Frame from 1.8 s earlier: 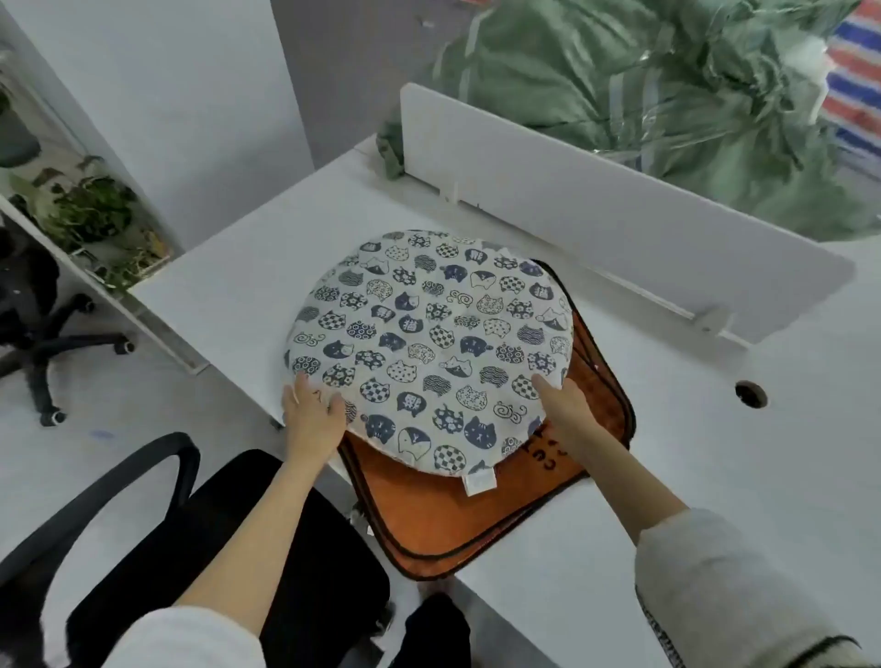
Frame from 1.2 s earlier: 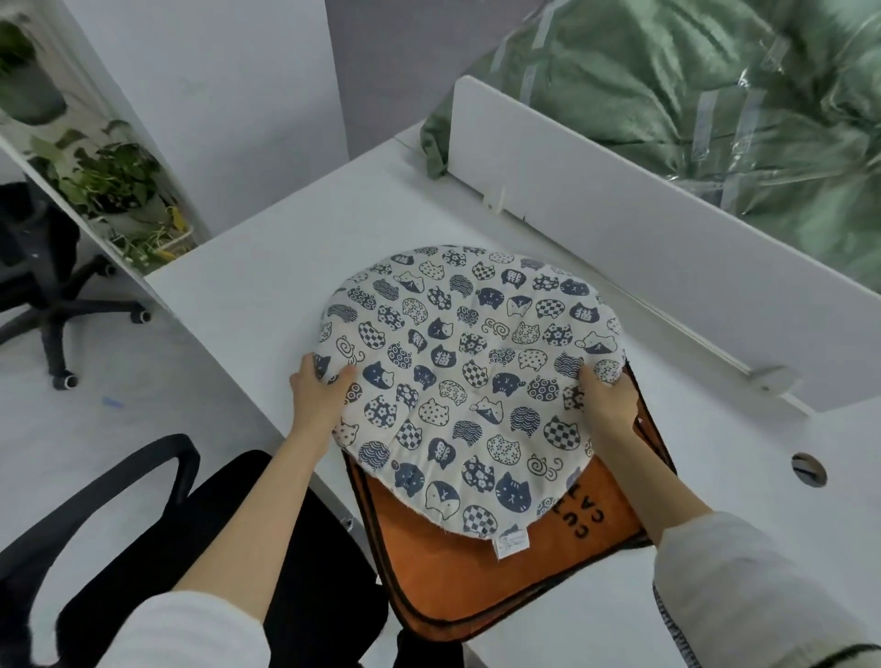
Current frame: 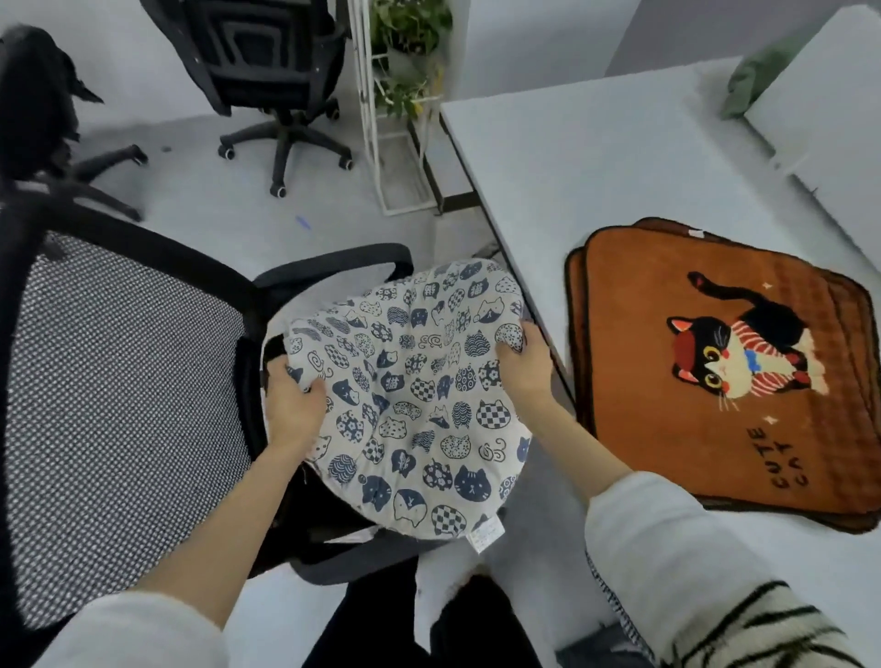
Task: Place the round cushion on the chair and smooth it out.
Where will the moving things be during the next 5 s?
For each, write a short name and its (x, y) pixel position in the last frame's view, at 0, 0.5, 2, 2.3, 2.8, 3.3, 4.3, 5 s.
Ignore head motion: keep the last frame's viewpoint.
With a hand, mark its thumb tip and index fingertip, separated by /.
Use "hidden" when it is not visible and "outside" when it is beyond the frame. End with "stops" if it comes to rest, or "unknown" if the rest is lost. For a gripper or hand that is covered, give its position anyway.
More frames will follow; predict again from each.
round white cushion with blue cat pattern: (410, 393) (389, 397) (385, 389) stops
left hand: (319, 376)/(295, 358) (302, 383)/(282, 369) (359, 350)/(352, 324) (358, 354)/(351, 329) (390, 388)/(387, 363) (337, 399)/(315, 379) (408, 455)/(402, 428) (492, 351)/(498, 337)
right hand: (504, 342)/(505, 324) (465, 385)/(479, 396) (433, 368)/(438, 348) (434, 371)/(440, 347) (405, 398)/(406, 374) (435, 390)/(447, 371) (416, 454)/(411, 428) (557, 353)/(544, 345)

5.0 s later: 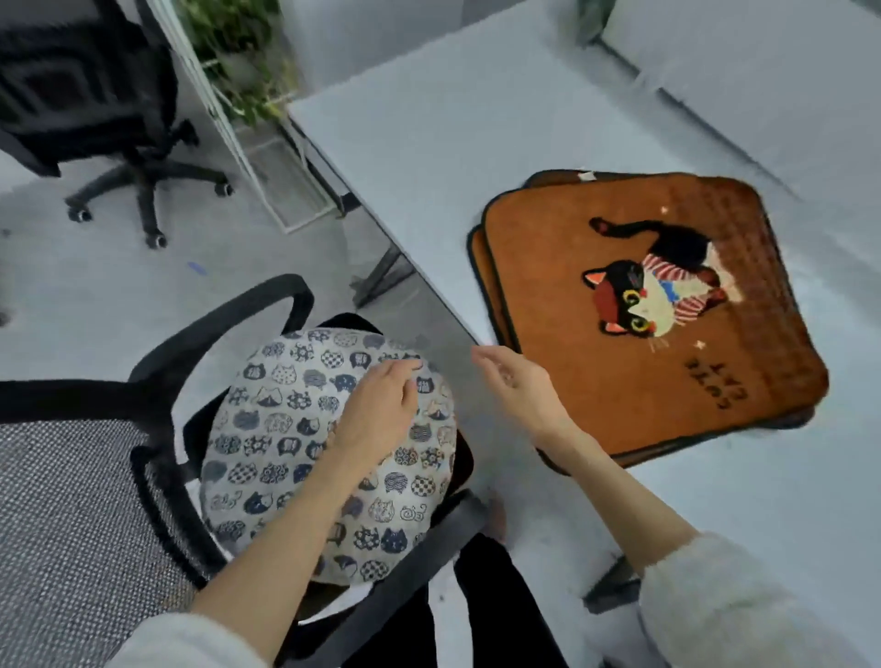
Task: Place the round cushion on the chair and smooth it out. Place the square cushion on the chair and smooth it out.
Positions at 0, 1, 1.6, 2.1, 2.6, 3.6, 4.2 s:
square brown cat cushion: (647, 314) (670, 302) (827, 327) outside outside outside outside
left hand: (415, 374)/(419, 353) (529, 301)/(487, 292) (636, 285)/(649, 277) outside outside outside outside
right hand: (480, 357)/(466, 350) (768, 279)/(776, 276) outside outside outside outside outside

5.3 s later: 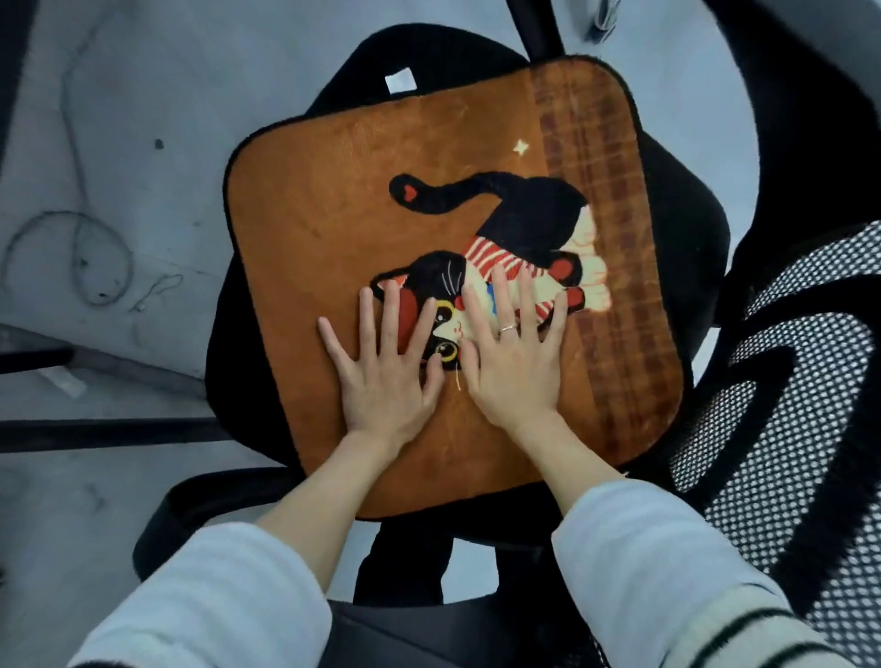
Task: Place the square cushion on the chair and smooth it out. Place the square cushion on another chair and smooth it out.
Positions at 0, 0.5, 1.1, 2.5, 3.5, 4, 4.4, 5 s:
left hand: (431, 355)/(424, 297) (439, 470)/(484, 432) (431, 458)/(472, 420) outside unknown
right hand: (468, 336)/(473, 285) (557, 353)/(595, 315) (558, 369)/(594, 332) unknown

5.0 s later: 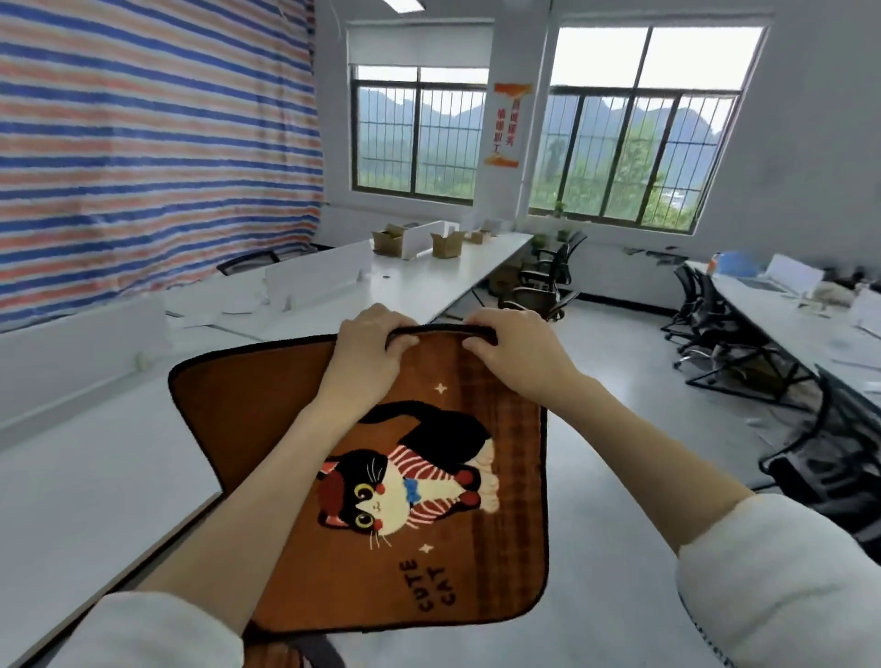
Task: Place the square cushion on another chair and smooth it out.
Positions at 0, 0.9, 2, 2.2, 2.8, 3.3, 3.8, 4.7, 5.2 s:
square brown cat cushion: (392, 475) (465, 310) (410, 378) (411, 402) (413, 432) (415, 434) (415, 434) (415, 434) (420, 440)
left hand: (412, 334)/(414, 327) (384, 300)/(380, 306) (380, 384)/(387, 383) (383, 403)/(389, 402) (397, 422)/(395, 413) (417, 428)/(414, 418) (387, 441)/(382, 431) (414, 470)/(418, 461) (425, 487)/(438, 480)
right hand: (465, 333)/(459, 323) (450, 264)/(442, 268) (425, 360)/(424, 365) (427, 380)/(427, 383) (432, 410)/(432, 406) (427, 424)/(431, 416) (437, 438)/(442, 430) (439, 455)/(448, 448) (447, 454)/(452, 447)

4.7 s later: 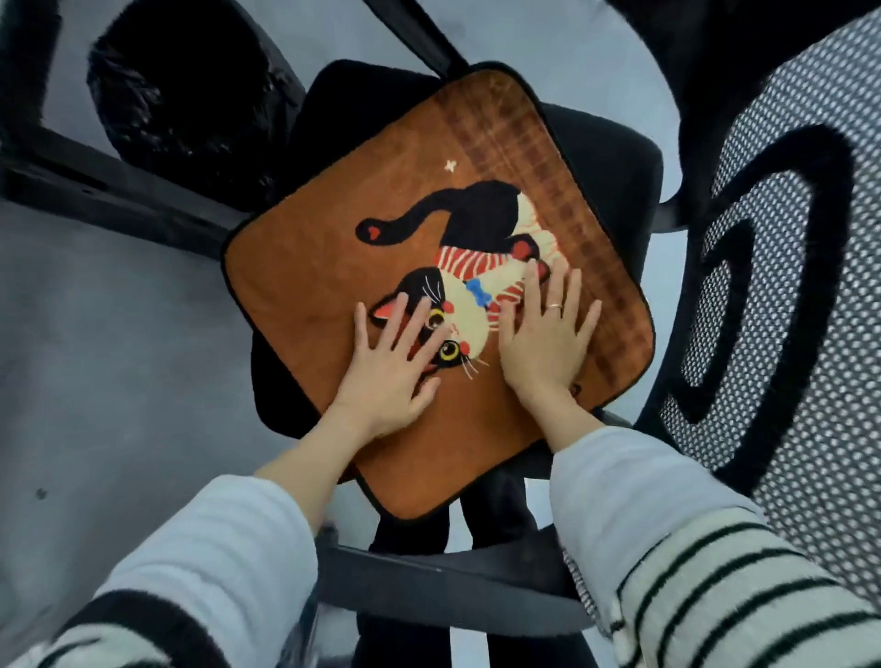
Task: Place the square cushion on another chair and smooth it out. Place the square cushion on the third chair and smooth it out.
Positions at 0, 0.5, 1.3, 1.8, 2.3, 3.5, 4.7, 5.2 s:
square brown cat cushion: (440, 289) (446, 289) (454, 308) stops
left hand: (439, 375)/(445, 321) (476, 433)/(508, 394) (499, 447)/(528, 421) (171, 485)/(153, 363) unknown
right hand: (508, 303)/(532, 262) (530, 291)/(543, 249) (555, 303)/(563, 257) (432, 357)/(406, 278) unknown

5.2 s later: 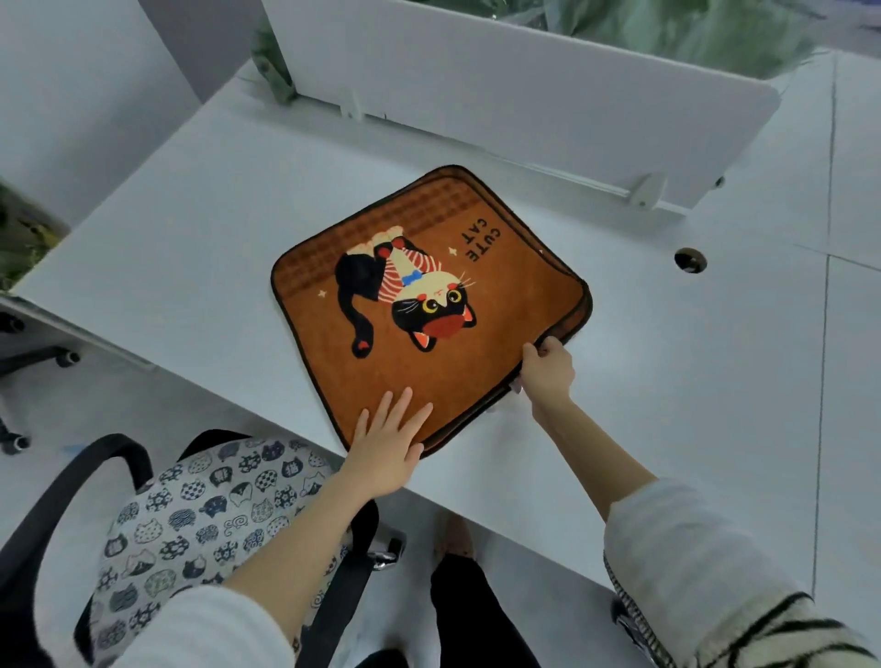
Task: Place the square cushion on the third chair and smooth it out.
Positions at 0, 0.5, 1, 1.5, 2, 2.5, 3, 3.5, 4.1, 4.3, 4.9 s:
square brown cat cushion: (429, 310) (490, 398) hidden hidden hidden hidden hidden hidden hidden hidden outside
left hand: (419, 437)/(427, 396) (416, 472)/(446, 424) unknown
right hand: (533, 347)/(528, 356) (677, 413)/(644, 431) unknown

